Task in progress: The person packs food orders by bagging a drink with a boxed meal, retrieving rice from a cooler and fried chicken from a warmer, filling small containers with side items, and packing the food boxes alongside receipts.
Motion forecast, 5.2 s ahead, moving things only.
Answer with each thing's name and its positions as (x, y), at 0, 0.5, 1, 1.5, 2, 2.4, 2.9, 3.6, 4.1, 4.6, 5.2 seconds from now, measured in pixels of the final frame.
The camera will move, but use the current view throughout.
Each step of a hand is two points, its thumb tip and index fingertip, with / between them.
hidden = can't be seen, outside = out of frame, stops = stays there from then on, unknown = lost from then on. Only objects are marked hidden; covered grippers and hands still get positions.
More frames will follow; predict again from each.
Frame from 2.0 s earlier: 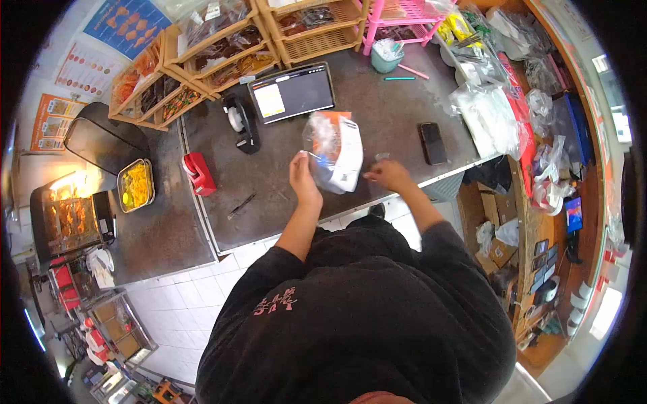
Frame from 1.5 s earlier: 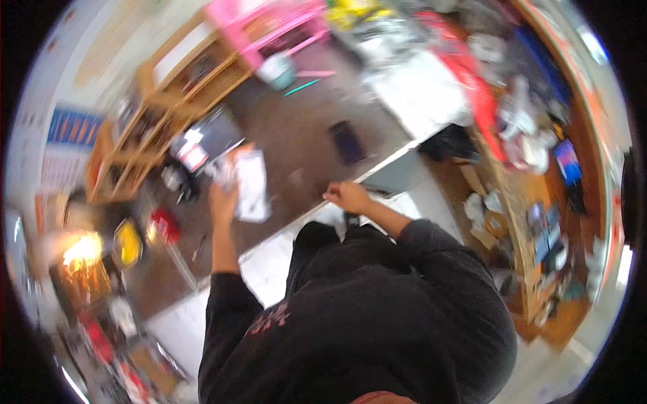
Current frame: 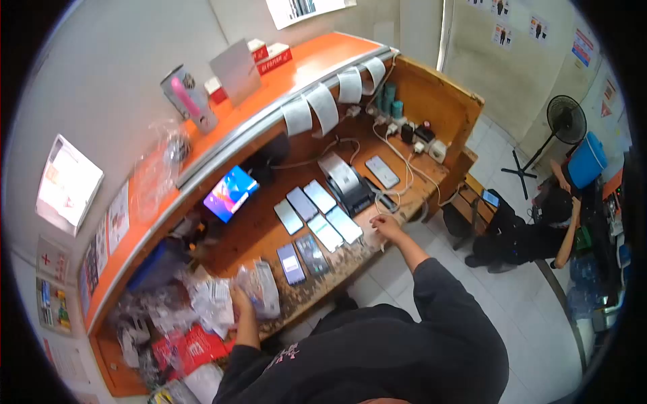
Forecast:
bunch of paper receipts: (329, 104) (329, 104) (329, 107) (293, 227) (164, 316) hidden hidden hidden hidden hidden hidden
long order receipt with QR code: (336, 170) (336, 170) (336, 170) (336, 170) hidden hidden hidden (344, 162) (306, 237) outside hidden
left hand: (235, 281)/(235, 278) (286, 165)/(275, 148) (348, 117)/(340, 111) (287, 209)/(291, 201) (151, 309)/(151, 309) (174, 308)/(173, 311) (175, 317)/(167, 311) (263, 242)/(269, 236) (302, 230)/(298, 227) outside unknown
right hand: (373, 220)/(372, 221) (377, 78)/(387, 71) (337, 103)/(337, 94) (300, 208)/(293, 201) (212, 266)/(205, 264) (283, 235)/(284, 237) (315, 235)/(320, 234) (350, 161)/(354, 161) (324, 245)/(321, 242) outside unknown

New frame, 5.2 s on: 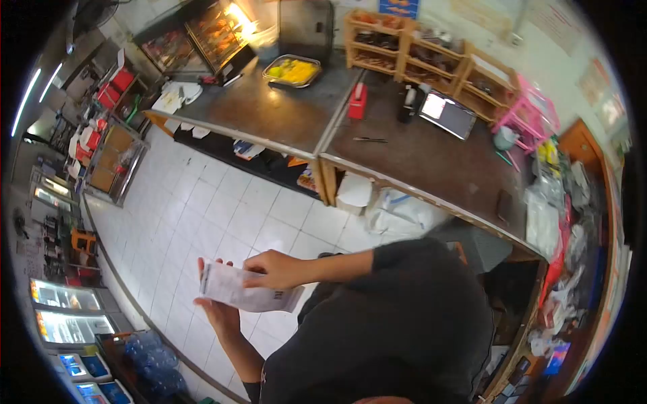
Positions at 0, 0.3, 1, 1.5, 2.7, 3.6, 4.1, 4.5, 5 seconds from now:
long order receipt with QR code: (248, 289) (124, 241) (68, 166) (62, 158) (69, 151) (82, 112) (86, 105) stops
red and white paper food box: hidden hidden (59, 146) (59, 146) (63, 139) (82, 116) (84, 115) (85, 119) (90, 109)
red cooler lid with white underside: hidden hidden (102, 92) (102, 92) (102, 92) (101, 92) (107, 76) stops
left hand: (209, 285)/(202, 262) (123, 256)/(127, 247) (65, 173)/(69, 165) (61, 166)/(65, 160) (70, 157)/(72, 157) (80, 122)/(82, 122) (82, 117)/(83, 117) (83, 114)/(85, 116) (89, 112)/(92, 114)
right hand: (248, 288)/(255, 282) (153, 258)/(162, 253) (228, 152)/(237, 150) (87, 150)/(89, 153) (75, 144)/(74, 143) (96, 100)/(95, 99) (104, 70)/(104, 69) (106, 98)/(106, 98) (97, 94)/(94, 95)

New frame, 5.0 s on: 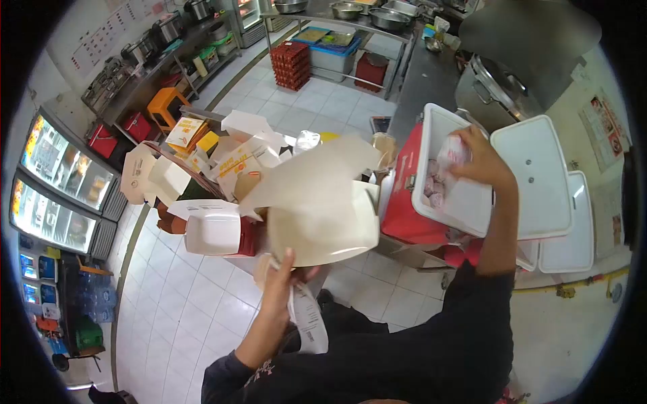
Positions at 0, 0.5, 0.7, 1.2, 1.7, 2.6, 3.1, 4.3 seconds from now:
long order receipt with QR code: (308, 318) (325, 335) (305, 342) outside outside outside outside hidden
red and white paper food box: (321, 210) (366, 259) (311, 280) hidden hidden outside hidden hidden
red cooler lid with white underside: (532, 177) (532, 177) (526, 173) hidden hidden outside stops
paper-wrapped rice ball: (454, 151) (349, 249) (314, 255) (158, 398) outside outside outside outside
left hand: (287, 251)/(294, 243) (313, 273)/(333, 269) (275, 287)/(300, 279) outside/(156, 398) outside outside outside unknown
right hand: (450, 177)/(448, 142) (536, 215)/(567, 216) (552, 215)/(565, 203) (218, 324)/(203, 303) outside outside unknown

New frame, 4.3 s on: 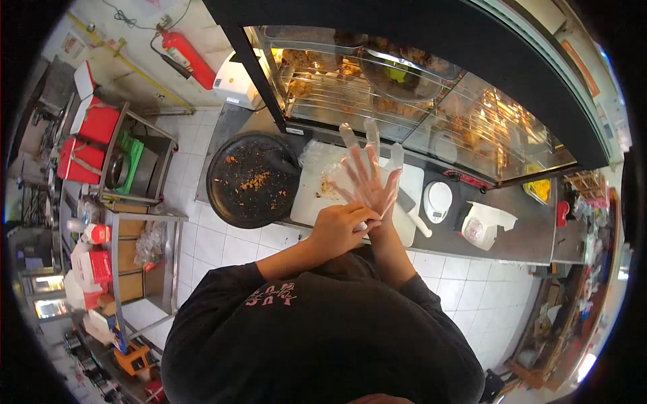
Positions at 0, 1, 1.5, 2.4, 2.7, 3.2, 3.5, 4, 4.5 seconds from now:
long order receipt with QR code: (361, 226) (326, 111) (294, 206) (298, 210) (316, 217) (296, 212) (320, 222) (442, 224) (451, 206)
red and white paper food box: (484, 225) (484, 225) (484, 225) (484, 225) (484, 225) (484, 225) (484, 225) (484, 225) (487, 210)
paper-wrapped rice ball: (474, 230) (474, 230) (474, 230) (474, 230) (474, 230) (474, 230) (474, 230) (474, 230) (486, 214)
sliding glass warmer door: (349, 86) (359, 88) (483, 136) stops
handful of fried chicken pieces: hidden hidden hidden hidden hidden hidden (400, 61) (531, 218) (527, 251)
left hand: (376, 226)/(374, 218) (331, 108)/(314, 69) (303, 154)/(300, 137) (296, 172)/(317, 165) (323, 174)/(344, 171) (311, 174)/(321, 175) (354, 208)/(352, 210) (460, 230)/(448, 217) (453, 209)/(450, 201)
right hand: (404, 171)/(371, 147) (397, 152)/(393, 143) (387, 52)/(413, 38) (415, 39)/(426, 28) (415, 49)/(421, 39) (412, 55)/(417, 48) (400, 74)/(395, 59) (523, 211)/(529, 207) (531, 246)/(530, 242)

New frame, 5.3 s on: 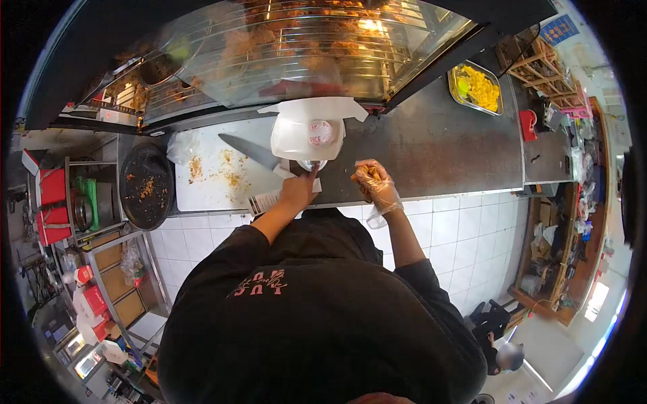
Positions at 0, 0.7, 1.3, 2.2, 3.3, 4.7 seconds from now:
long order receipt with QR code: (271, 200) (258, 161) (251, 169) (275, 199) (214, 184) (496, 259)
paper-wrapped rice ball: (320, 132) (321, 132) (301, 132) (309, 141) stops
handful of fried chicken pieces: (366, 177) (387, 181) (379, 179) (375, 181) (330, 128) (339, 141)
left hand: (316, 194)/(316, 165) (324, 141)/(308, 125) (304, 144)/(295, 121) (317, 197)/(318, 164) (187, 131)/(234, 125) (523, 236)/(522, 237)
right hand: (358, 172)/(360, 166) (383, 177)/(386, 171) (377, 176)/(379, 169) (372, 180)/(374, 173) (318, 128)/(323, 123) (502, 276)/(492, 270)

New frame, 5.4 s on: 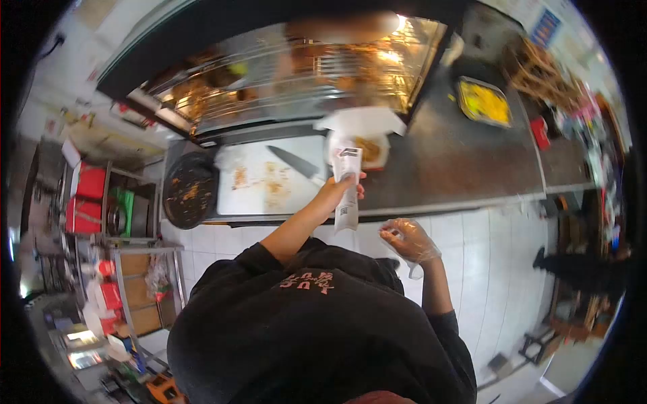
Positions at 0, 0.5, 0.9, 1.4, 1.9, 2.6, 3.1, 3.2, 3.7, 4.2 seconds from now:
long order receipt with QR code: (347, 187) (152, 203) (158, 204) (182, 189) (214, 180) (289, 104) (200, 119) (185, 119) (204, 189) (219, 188)
sliding glass warmer door: (334, 73) (334, 73) (334, 73) (334, 73) (334, 73) (305, 70) (200, 90) (191, 94) (202, 100) (202, 100)
white-handled kitchen knife: (301, 167) (301, 167) (301, 167) (301, 167) (301, 167) (301, 167) (294, 163) (266, 151) (260, 166) (260, 166)
left hand: (353, 175)/(363, 177) (138, 192)/(153, 178) (148, 188)/(166, 182) (174, 171)/(197, 172) (209, 160)/(228, 161) (269, 106)/(292, 85) (191, 131)/(195, 103) (180, 134)/(177, 107) (200, 180)/(214, 175) (211, 175)/(226, 171)
right hand: (381, 233)/(383, 229) (212, 67)/(212, 53) (209, 47)/(211, 34) (208, 47)/(210, 34) (262, 110)/(260, 101) (406, 116)/(408, 117) (315, 160)/(315, 159) (269, 158)/(271, 156) (215, 132)/(223, 115) (229, 167)/(236, 160)

